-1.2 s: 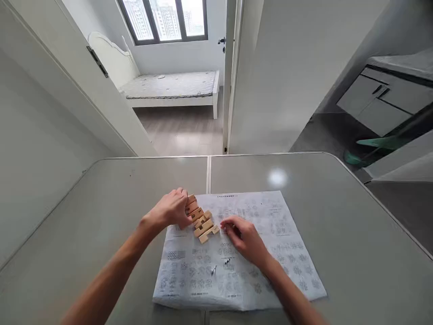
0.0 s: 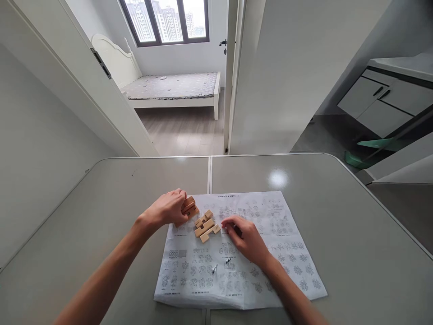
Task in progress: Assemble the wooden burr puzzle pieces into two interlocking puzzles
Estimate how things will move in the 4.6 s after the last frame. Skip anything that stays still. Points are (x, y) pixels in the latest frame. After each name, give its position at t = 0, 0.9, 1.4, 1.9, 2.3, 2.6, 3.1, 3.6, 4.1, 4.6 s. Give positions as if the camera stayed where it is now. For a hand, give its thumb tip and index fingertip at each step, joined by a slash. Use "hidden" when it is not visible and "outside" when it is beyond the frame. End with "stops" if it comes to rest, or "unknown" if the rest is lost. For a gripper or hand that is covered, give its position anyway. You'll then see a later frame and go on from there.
dark flat wooden puzzle piece: (193, 211) (193, 211) (190, 214) (227, 239) (261, 221) (261, 217) (257, 214) (248, 204) (242, 206) (231, 215)
dark flat wooden puzzle piece: (189, 200) (188, 201) (187, 205) (219, 219) (235, 218) (237, 222) (205, 200) (217, 200) (220, 203) (227, 207)
dark flat wooden puzzle piece: (190, 206) (189, 207) (188, 209) (223, 228) (241, 223) (243, 223) (210, 201) (225, 203) (231, 207) (240, 209)
left hand: (182, 215)/(184, 208) (183, 216)/(178, 215) (184, 218)/(176, 215) (226, 236)/(211, 232) (251, 221)/(248, 235) (250, 225)/(250, 233) (210, 197)/(211, 208) (224, 203)/(230, 205) (231, 207)/(233, 206) (232, 211)/(237, 209)
right hand: (228, 226)/(222, 227) (228, 226)/(222, 228) (228, 226)/(222, 228) (235, 221)/(236, 237) (256, 203)/(256, 212) (257, 202)/(256, 209) (256, 201)/(255, 208) (255, 202)/(249, 202) (252, 206)/(248, 206) (240, 214)/(237, 211)

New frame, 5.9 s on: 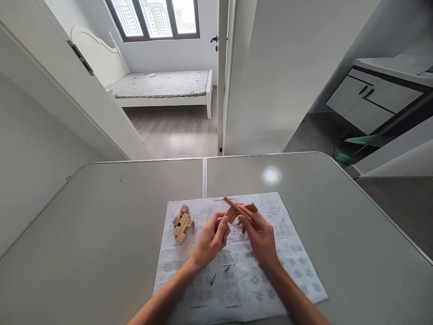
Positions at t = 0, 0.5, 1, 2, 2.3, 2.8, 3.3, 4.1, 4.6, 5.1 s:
dark flat wooden puzzle piece: (237, 209) (235, 210) (232, 208) (233, 207) (233, 208) (226, 214) (226, 215) (226, 214) (220, 207) (220, 207)
dark flat wooden puzzle piece: (231, 215) (229, 215) (227, 213) (227, 213) (227, 214) (226, 210) (226, 210) (226, 210) (220, 212) (221, 214)
dark flat wooden puzzle piece: (248, 211) (247, 212) (245, 213) (245, 218) (246, 217) (240, 221) (241, 221) (240, 222) (240, 222) (247, 219)
left hand: (228, 217)/(230, 224) (228, 217)/(231, 224) (225, 216)/(230, 221) (224, 217)/(228, 227) (225, 217)/(228, 228) (223, 216)/(223, 226) (225, 216)/(227, 225) (223, 215)/(227, 225) (217, 212)/(224, 218) (219, 213)/(229, 216)
right hand: (241, 216)/(236, 205) (237, 220)/(234, 209) (240, 219)/(237, 208) (243, 220)/(239, 214) (242, 219)/(239, 215) (237, 224)/(232, 218) (236, 223)/(233, 217) (236, 224)/(232, 219) (244, 215)/(241, 205) (256, 208)/(251, 213)

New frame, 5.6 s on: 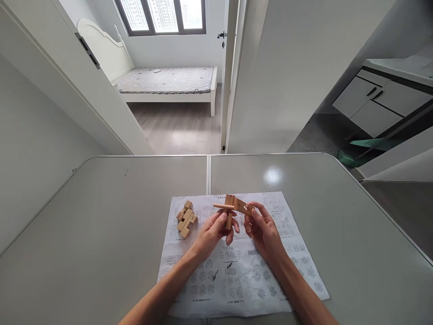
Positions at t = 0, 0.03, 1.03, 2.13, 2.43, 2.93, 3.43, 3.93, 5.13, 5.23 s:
dark flat wooden puzzle piece: (225, 207) (225, 207) (224, 208) (229, 211) (229, 211) (233, 204) (235, 202) (269, 197) stops
dark flat wooden puzzle piece: (229, 213) (229, 213) (231, 213) (235, 214) (235, 214) (238, 210) (239, 209) (268, 194) stops
dark flat wooden puzzle piece: (241, 207) (241, 207) (239, 211) (238, 214) (238, 214) (239, 213) (241, 211) (266, 198) (269, 197) (270, 197)
left hand: (227, 212)/(234, 219) (227, 213)/(234, 220) (229, 215)/(232, 224) (234, 224)/(239, 233) (233, 223)/(240, 232) (222, 210)/(235, 213) (220, 206)/(236, 207) (223, 207)/(236, 208) (227, 210)/(237, 211) (227, 210)/(238, 211)
right hand: (253, 210)/(249, 207) (253, 210)/(249, 206) (249, 212)/(244, 208) (244, 215)/(238, 212) (245, 216)/(239, 213) (238, 220)/(236, 220) (239, 221)/(234, 222) (263, 203)/(260, 203) (268, 202)/(267, 202) (269, 201)/(266, 202)

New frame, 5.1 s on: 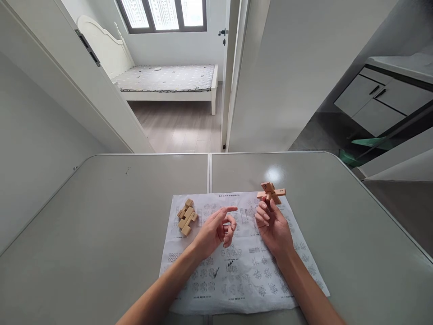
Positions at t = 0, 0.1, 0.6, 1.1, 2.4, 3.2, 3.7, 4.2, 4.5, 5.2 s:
light notched wooden block: (185, 209) (185, 209) (185, 209) (185, 211) (219, 207) (228, 219) (223, 219) (216, 212) (217, 214) (226, 222)
light notched wooden block: (189, 224) (189, 224) (189, 224) (190, 224) (223, 222) (236, 237) (239, 232) (241, 227) (244, 226) (240, 216)
light notched wooden block: (186, 218) (186, 218) (186, 218) (188, 218) (223, 217) (235, 233) stops
left hand: (227, 208)/(238, 209) (228, 208)/(239, 209) (233, 212)/(243, 215) (199, 219)/(193, 204) (224, 223)/(222, 205) (218, 234)/(231, 206) (220, 232)/(228, 213) (218, 224)/(215, 202) (219, 224)/(216, 202) (228, 235)/(227, 212)
right hand: (269, 200)/(268, 200) (270, 199)/(267, 200) (267, 201)/(262, 202) (255, 208)/(253, 208) (243, 215)/(242, 215) (228, 255)/(233, 216) (232, 240)/(232, 212) (239, 236)/(237, 219) (244, 230)/(245, 225) (249, 212)/(236, 213)

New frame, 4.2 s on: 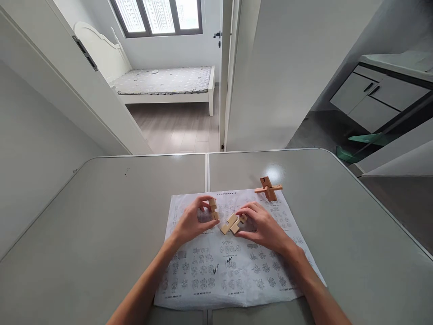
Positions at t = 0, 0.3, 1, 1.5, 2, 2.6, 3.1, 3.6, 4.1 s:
light notched wooden block: (214, 210) (214, 212) (224, 219) (223, 220) (223, 222) stops
light notched wooden block: (239, 224) (241, 222) (237, 213) (234, 214) (227, 220) (223, 218) stops
left hand: (216, 221)/(213, 201) (217, 222)/(213, 201) (226, 232)/(224, 209) (227, 233)/(223, 209) (226, 235)/(225, 212) (228, 235)/(224, 210) (227, 236)/(226, 211) stops
right hand: (237, 232)/(235, 217) (242, 227)/(242, 222) (246, 208)/(233, 210) (240, 215)/(234, 213) (231, 224)/(230, 219) (231, 223)/(229, 213) (231, 223)/(230, 214) (231, 222)/(230, 215) (232, 222)/(232, 220)

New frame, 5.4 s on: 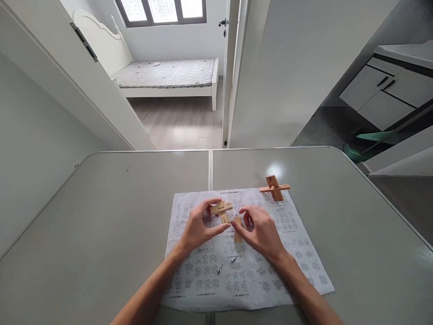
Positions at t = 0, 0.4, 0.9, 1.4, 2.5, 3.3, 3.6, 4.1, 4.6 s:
light notched wooden block: (238, 228) (242, 224) (234, 216) (234, 215) (232, 216) (231, 218) (232, 219) (230, 219) (226, 214)
left hand: (229, 225)/(222, 202) (230, 226)/(223, 203) (229, 225)/(222, 202) (230, 226)/(224, 204) (229, 227)/(226, 206) (230, 229)/(229, 208) (230, 229)/(229, 209) (229, 228)/(229, 211) (230, 229)/(224, 206)

